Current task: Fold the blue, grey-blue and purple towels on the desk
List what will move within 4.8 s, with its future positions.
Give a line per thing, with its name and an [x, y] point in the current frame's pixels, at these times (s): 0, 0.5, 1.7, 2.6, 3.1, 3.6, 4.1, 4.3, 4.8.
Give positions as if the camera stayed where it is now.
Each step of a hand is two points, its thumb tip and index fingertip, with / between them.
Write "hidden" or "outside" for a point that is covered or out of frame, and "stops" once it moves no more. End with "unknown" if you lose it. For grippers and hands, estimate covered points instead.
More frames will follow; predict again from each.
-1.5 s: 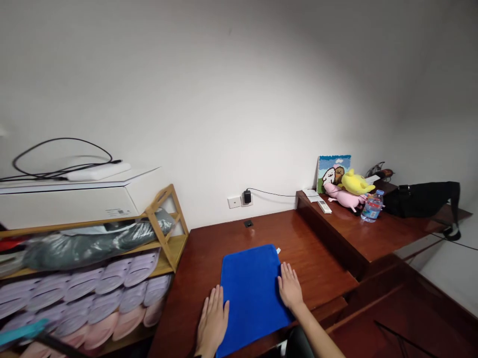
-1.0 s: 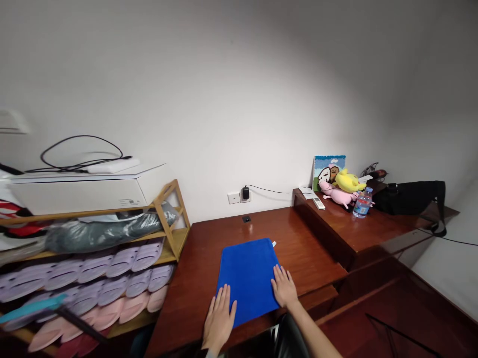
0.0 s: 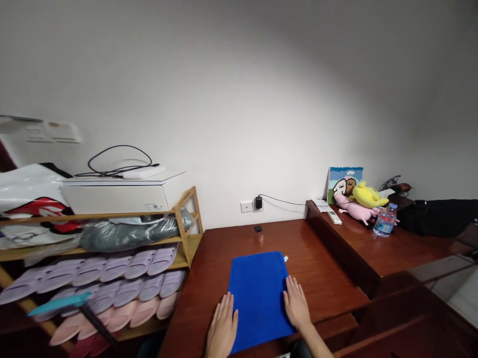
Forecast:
left hand: [235, 311]/[234, 294] [255, 282]/[254, 271] [246, 270]/[249, 257] [249, 264]/[247, 256] [255, 269]/[257, 259] [245, 269]/[245, 256] [232, 289]/[230, 276] [249, 297]/[250, 280] [239, 312]/[239, 291]
right hand: [284, 291]/[285, 278] [260, 276]/[261, 265] [263, 264]/[263, 253] [260, 258]/[262, 249] [257, 260]/[256, 251] [271, 260]/[273, 250] [279, 270]/[282, 261] [264, 287]/[264, 273] [283, 291]/[284, 278]

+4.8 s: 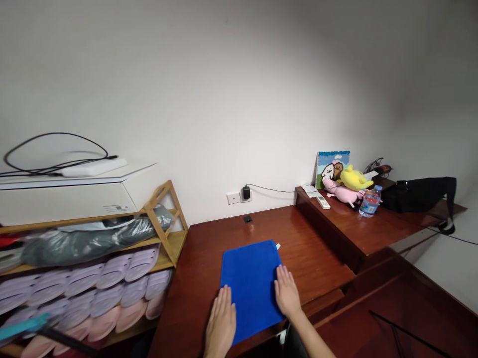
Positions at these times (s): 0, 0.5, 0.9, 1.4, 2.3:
left hand: [232, 305]/[230, 285] [219, 318]/[216, 297] [240, 293]/[237, 278] [250, 264]/[250, 251] [227, 260]/[225, 261]
right hand: [275, 279]/[276, 266] [282, 290]/[283, 276] [260, 281]/[260, 268] [254, 257]/[255, 247] unknown

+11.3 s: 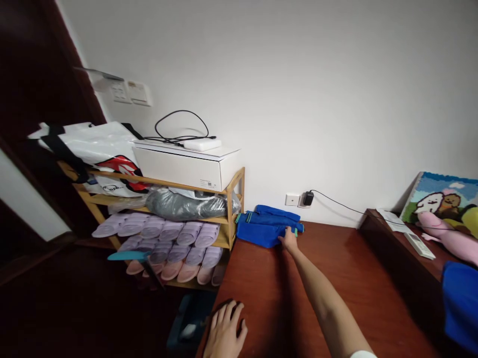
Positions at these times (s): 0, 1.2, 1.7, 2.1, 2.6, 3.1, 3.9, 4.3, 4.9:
long blue towel: [261, 235] outside hidden hidden hidden hidden hidden outside [312, 311]
right hand: [280, 237]/[282, 230] [326, 215]/[312, 213] [323, 259]/[322, 253] [398, 210]/[372, 230] [416, 227]/[400, 216] [415, 305]/[370, 279] outside outside [383, 279]/[380, 282]

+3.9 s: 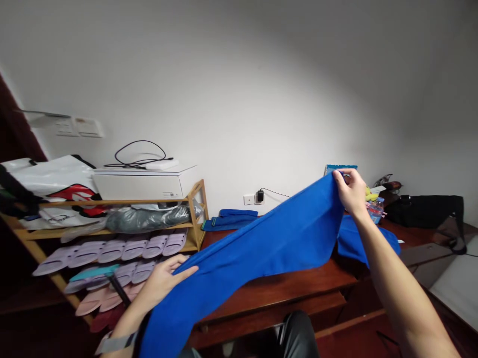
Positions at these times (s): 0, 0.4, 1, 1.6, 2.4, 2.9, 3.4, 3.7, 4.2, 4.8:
long blue towel: [250, 254] [257, 279] [260, 275] [254, 272] [257, 269] stops
left hand: [198, 267]/[191, 268] [188, 269]/[181, 275] [215, 249]/[216, 253] [204, 251]/[204, 250] [218, 261]/[216, 252] [218, 262]/[214, 253] [217, 263]/[212, 254] [217, 263]/[212, 254] [217, 263]/[211, 254] [220, 264]/[217, 255]
right hand: [333, 171]/[334, 173] [336, 218]/[336, 221] [312, 241]/[313, 244] [309, 239]/[310, 239] [254, 249]/[257, 241] [304, 244]/[307, 239] [237, 254]/[239, 244] [245, 251]/[248, 243] [306, 244]/[310, 240] [235, 255]/[238, 246]

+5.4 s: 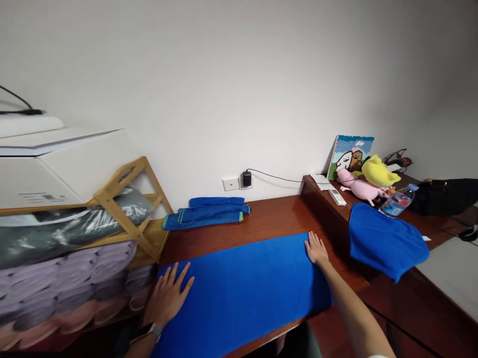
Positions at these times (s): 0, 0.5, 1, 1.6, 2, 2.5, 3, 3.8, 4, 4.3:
left hand: [191, 281]/[186, 265] [193, 316]/[196, 295] [174, 330]/[179, 303] [204, 285]/[204, 268] [179, 292]/[185, 280] [185, 274]/[182, 262] [187, 281]/[185, 265] [169, 315]/[170, 293] [171, 320]/[169, 298] [171, 320]/[170, 299]
right hand: [307, 241]/[310, 233] [201, 312]/[206, 286] [303, 276]/[306, 262] [241, 269]/[242, 254] [283, 244]/[286, 234] [291, 239]/[294, 231] [273, 245]/[276, 234] [310, 266]/[308, 252] [309, 274]/[308, 259] [309, 274]/[309, 259]

